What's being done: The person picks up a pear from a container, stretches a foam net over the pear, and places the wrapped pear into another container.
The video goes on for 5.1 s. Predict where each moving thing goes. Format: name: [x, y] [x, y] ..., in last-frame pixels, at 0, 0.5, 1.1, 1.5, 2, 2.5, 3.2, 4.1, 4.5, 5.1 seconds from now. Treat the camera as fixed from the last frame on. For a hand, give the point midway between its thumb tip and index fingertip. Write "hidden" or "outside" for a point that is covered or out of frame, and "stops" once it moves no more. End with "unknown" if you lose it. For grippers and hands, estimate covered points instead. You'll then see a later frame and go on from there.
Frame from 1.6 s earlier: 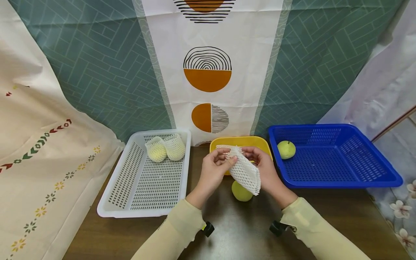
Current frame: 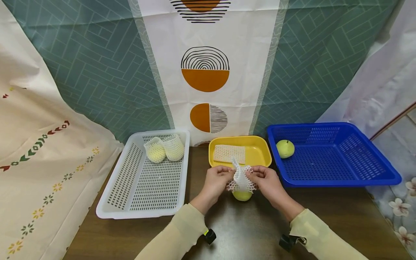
left hand: [233, 173] [235, 176] [232, 178] [229, 177] [234, 180] [233, 185] [234, 188] [229, 184] [228, 188] [232, 185]
right hand: [246, 172] [247, 179] [250, 179] [252, 177] [243, 181] [241, 185] [244, 189] [251, 187] [252, 190] [246, 189]

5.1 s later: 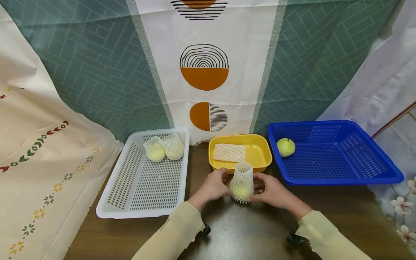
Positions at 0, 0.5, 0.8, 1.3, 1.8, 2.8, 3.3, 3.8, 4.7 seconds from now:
white foam net sleeve: [242, 183] [241, 183] [241, 183] [240, 174] [240, 160] [240, 156] [239, 155] [238, 152] [233, 152]
green pear: [242, 189] [241, 189] [241, 187] [240, 178] [240, 165] [240, 162] [240, 160] [239, 157] [234, 154]
left hand: [232, 184] [240, 192] [240, 192] [238, 181] [232, 165] [226, 159] [226, 161] [231, 156] [230, 157]
right hand: [246, 188] [241, 188] [241, 191] [241, 181] [243, 162] [242, 161] [242, 160] [241, 161] [245, 153]

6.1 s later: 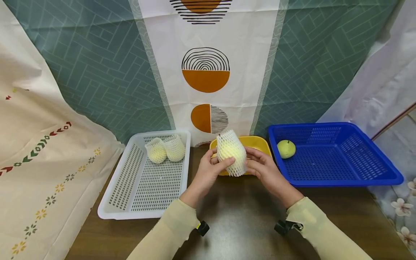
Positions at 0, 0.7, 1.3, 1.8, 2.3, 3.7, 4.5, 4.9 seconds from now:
white foam net sleeve: [231, 153] [237, 151] [237, 152] [234, 153] [229, 157] [213, 153] [183, 140] [173, 142]
green pear: [231, 154] [236, 152] [237, 153] [234, 155] [229, 159] [213, 156] [184, 141] [173, 143]
left hand: [227, 154] [225, 150] [227, 151] [232, 158] [230, 160] [212, 155] [181, 142] [171, 143]
right hand: [241, 153] [242, 153] [241, 152] [240, 155] [233, 158] [219, 157] [195, 170] [187, 177]

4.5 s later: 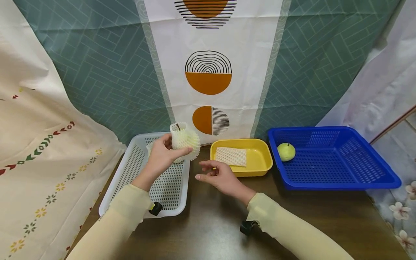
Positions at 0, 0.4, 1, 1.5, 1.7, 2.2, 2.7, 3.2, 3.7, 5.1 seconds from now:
white foam net sleeve: [185, 141] [176, 142] [173, 143] [168, 145] [168, 149] [171, 158] [175, 162] [177, 160] [175, 163] [175, 165]
green pear: [186, 142] [177, 143] [174, 144] [168, 147] [168, 150] [171, 158] [175, 162] [177, 161] [175, 163] [175, 165]
left hand: [183, 142] [173, 144] [168, 146] [163, 148] [164, 153] [165, 160] [168, 164] [170, 162] [170, 165] [170, 168]
right hand: [196, 171] [188, 178] [183, 178] stops

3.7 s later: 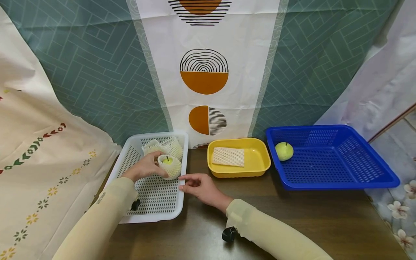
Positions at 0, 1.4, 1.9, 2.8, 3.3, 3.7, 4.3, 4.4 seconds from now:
left hand: [166, 166] [167, 170] [165, 161] [185, 143] [195, 160] [204, 166] [235, 157] [243, 157]
right hand: [178, 184] [178, 184] [177, 184] [195, 168] [208, 170] [219, 171] [264, 130] [271, 127]

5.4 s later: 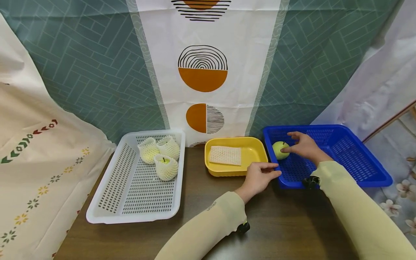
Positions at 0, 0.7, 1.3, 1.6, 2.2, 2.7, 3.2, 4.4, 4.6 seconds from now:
green pear: [281, 150] [280, 150] [279, 150] [280, 153] [282, 151] [283, 144] [276, 142] [245, 170] [243, 172]
left hand: [279, 169] [279, 170] [278, 170] [279, 170] [278, 170] [279, 170] [276, 170] [237, 168] [239, 174]
right hand: [283, 142] [278, 145] [277, 150] [278, 153] [280, 152] [282, 143] [273, 140] [239, 171] [236, 174]

